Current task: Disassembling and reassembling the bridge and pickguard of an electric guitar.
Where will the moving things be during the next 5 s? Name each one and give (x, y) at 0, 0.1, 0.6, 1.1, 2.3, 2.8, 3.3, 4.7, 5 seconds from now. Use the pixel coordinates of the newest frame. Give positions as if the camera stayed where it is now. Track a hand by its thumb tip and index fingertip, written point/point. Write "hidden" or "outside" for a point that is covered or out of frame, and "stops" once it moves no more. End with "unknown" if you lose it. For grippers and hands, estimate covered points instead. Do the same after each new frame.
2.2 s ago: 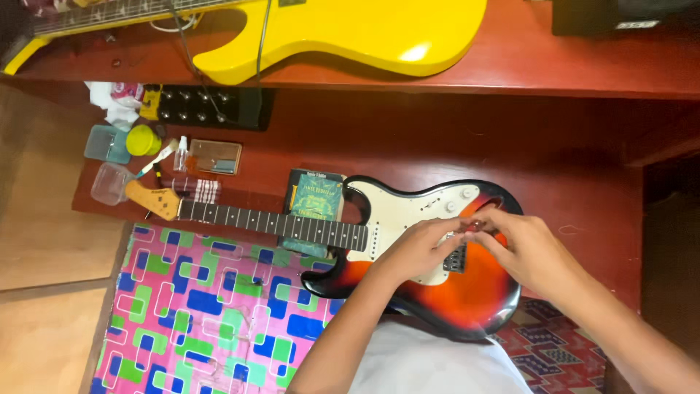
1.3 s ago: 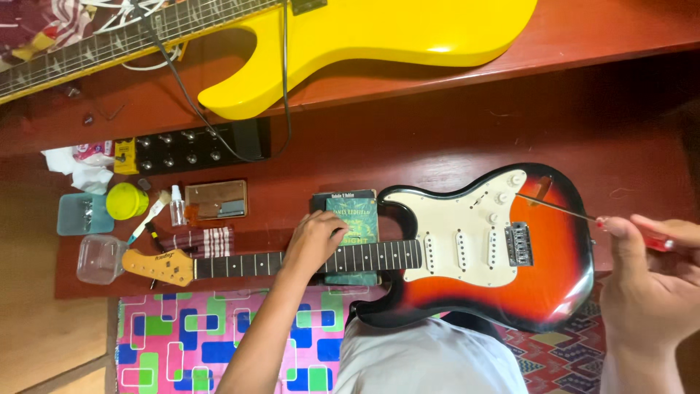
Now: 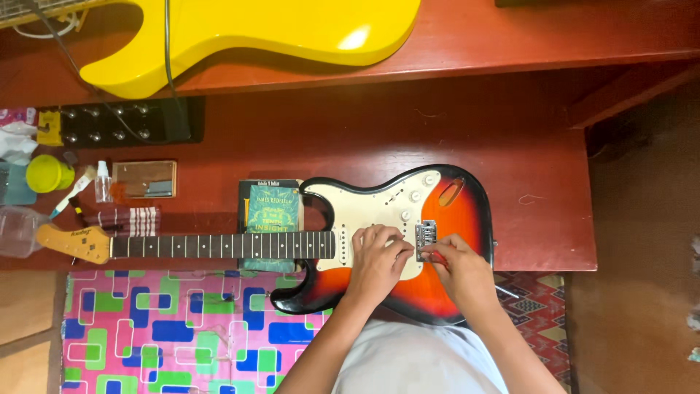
red-handled screwdriver: (432, 255) (431, 256) (481, 276) (469, 264) (463, 265) (442, 257) (449, 248) stops
left hand: (412, 251)/(409, 251) (412, 252)/(409, 251) (419, 256)/(420, 253) (418, 256)/(417, 254) (479, 278)/(480, 260) (460, 264)/(466, 251) (438, 254)/(454, 245) (454, 257)/(463, 248) (445, 252)/(462, 242)
right hand: (432, 260)/(425, 254) (430, 261)/(423, 255) (480, 253)/(464, 251) (485, 249)/(466, 266) (448, 248)/(454, 265) (443, 262)/(448, 260) (450, 260)/(456, 246) (455, 250)/(460, 245) (460, 256)/(458, 246)

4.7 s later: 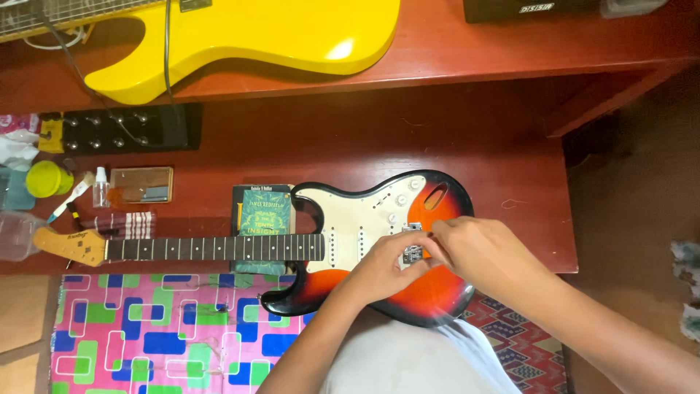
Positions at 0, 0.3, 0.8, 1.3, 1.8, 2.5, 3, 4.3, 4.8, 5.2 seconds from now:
red-handled screwdriver: (430, 243) (426, 242) (424, 240) (441, 240) (431, 241) (425, 245) (421, 231) (430, 249) (439, 247) (438, 255)
left hand: (433, 255)/(442, 246) (425, 250)/(441, 241) (423, 258)/(433, 243) (430, 255)/(442, 245) (423, 253)/(436, 249) (419, 253)/(434, 249) (413, 247)/(429, 237) (431, 254)/(439, 247) (425, 258)/(439, 246) (255, 220)/(264, 214)
right hand: (434, 248)/(440, 244) (439, 253)/(438, 245) (436, 253)/(433, 247) (439, 246)/(451, 244) (427, 242)/(450, 254) (432, 256)/(437, 249) (433, 244)/(436, 236) (435, 260)/(440, 246) (443, 265)/(452, 255) (431, 255)/(435, 248)

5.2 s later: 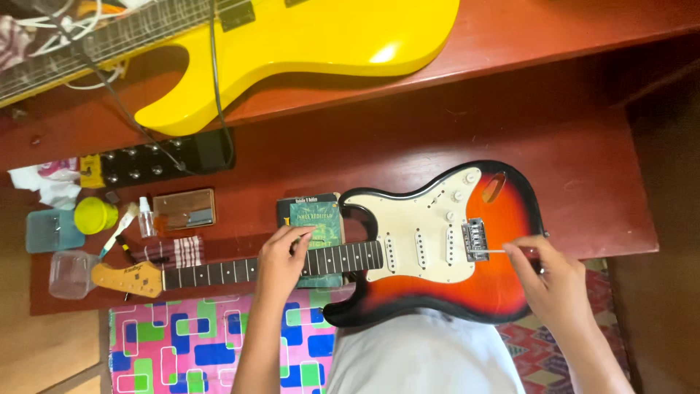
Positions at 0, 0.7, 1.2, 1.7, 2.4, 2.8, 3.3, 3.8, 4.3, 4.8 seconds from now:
red-handled screwdriver: (514, 252) (509, 264) (512, 264) (501, 250) (502, 249) (506, 245) (509, 249) (505, 241) (519, 248) (533, 267)
left hand: (310, 236)/(317, 228) (314, 236)/(315, 233) (307, 233)/(306, 229) (306, 231)/(309, 223) (409, 239)/(419, 223) (489, 251)/(500, 243) (517, 258)/(524, 235) (518, 250)/(512, 226) (526, 251)/(534, 239) (440, 221)/(451, 223)
right hand: (507, 253)/(508, 244) (516, 250)/(523, 282) (525, 267)/(537, 276) (512, 248)/(532, 252) (509, 257)/(518, 248) (491, 255)/(506, 251) (500, 255)/(504, 253) (502, 246)/(502, 242) (511, 255)/(503, 237) (508, 263)/(534, 274)

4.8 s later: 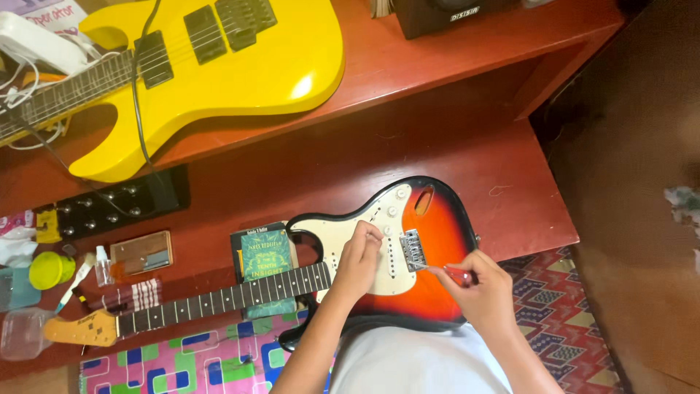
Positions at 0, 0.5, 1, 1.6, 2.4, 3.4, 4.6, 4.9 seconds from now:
red-handled screwdriver: (454, 274) (467, 265) (461, 250) (481, 235) (470, 236) (438, 238) (439, 232) (449, 227)
left hand: (369, 241)/(380, 241) (394, 243)/(396, 244) (402, 249)/(407, 244) (406, 254)/(407, 232) (403, 251)/(400, 216) (402, 251)/(404, 248) stops
right hand: (433, 273)/(456, 280) (462, 266)/(473, 268) (460, 253)/(470, 252) (476, 241)/(488, 241) (467, 241)/(475, 228) (436, 241)/(438, 232) (428, 222)/(447, 234) (437, 210)/(452, 228)

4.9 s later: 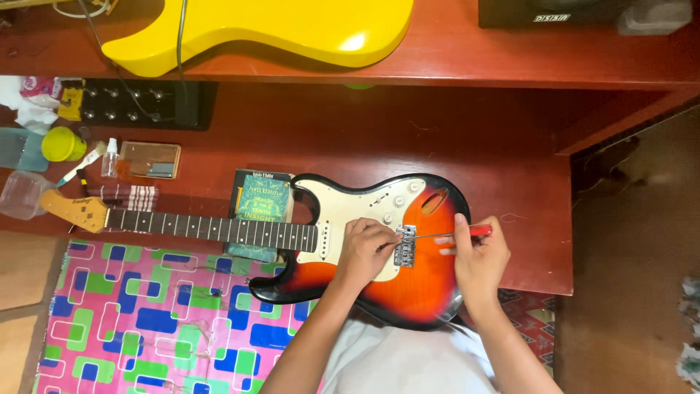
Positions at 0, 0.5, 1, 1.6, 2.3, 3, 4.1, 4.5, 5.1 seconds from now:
red-handled screwdriver: (452, 234) (433, 233) (429, 226) (410, 217) (418, 225) (423, 227) (416, 227) (411, 218) (411, 224)
left hand: (397, 243)/(399, 241) (397, 243)/(401, 240) (435, 228)/(437, 220) (410, 225)/(415, 207) (414, 227)/(424, 211) (413, 234)/(422, 225) (413, 243)/(422, 236) (412, 236)/(423, 228) (416, 237)/(422, 245)
right hand: (446, 214)/(453, 237) (424, 228)/(425, 231) (421, 239)/(423, 232) (414, 229)/(413, 218) (410, 238)/(411, 227) (415, 237)/(419, 237) (416, 240)/(417, 231) (420, 231)/(423, 228) (415, 232)/(419, 226)

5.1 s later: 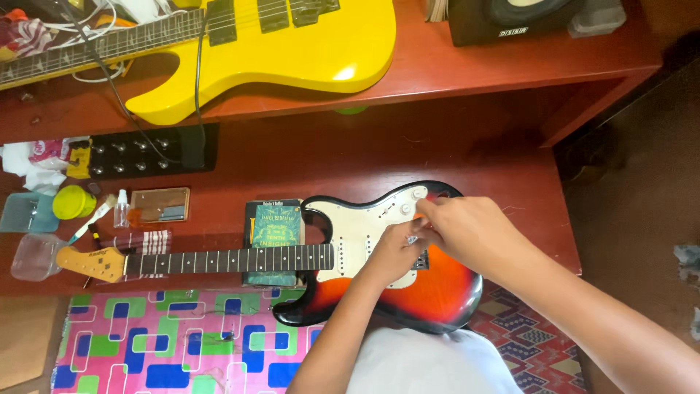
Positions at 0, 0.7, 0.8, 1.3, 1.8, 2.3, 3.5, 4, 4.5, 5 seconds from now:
red-handled screwdriver: (422, 223) (420, 224) (421, 225) (418, 222) (419, 224) (417, 225) (419, 224) (426, 219) (435, 228) (379, 278)
left hand: (428, 236)/(435, 242) (426, 236)/(432, 235) (421, 235)/(430, 235) (422, 231)/(427, 232) (418, 231)/(426, 233) (417, 237)/(424, 237) (415, 236)/(426, 230) (423, 232)/(431, 219) (430, 241)/(437, 232) (358, 288)/(368, 282)
right hand: (428, 229)/(430, 224) (430, 227)/(435, 221) (426, 228)/(426, 216) (435, 229)/(426, 214) (438, 227)/(433, 220) (433, 232)/(436, 229) (429, 237)/(435, 230) (441, 228)/(437, 218) (438, 230)/(457, 229) (366, 284)/(370, 273)

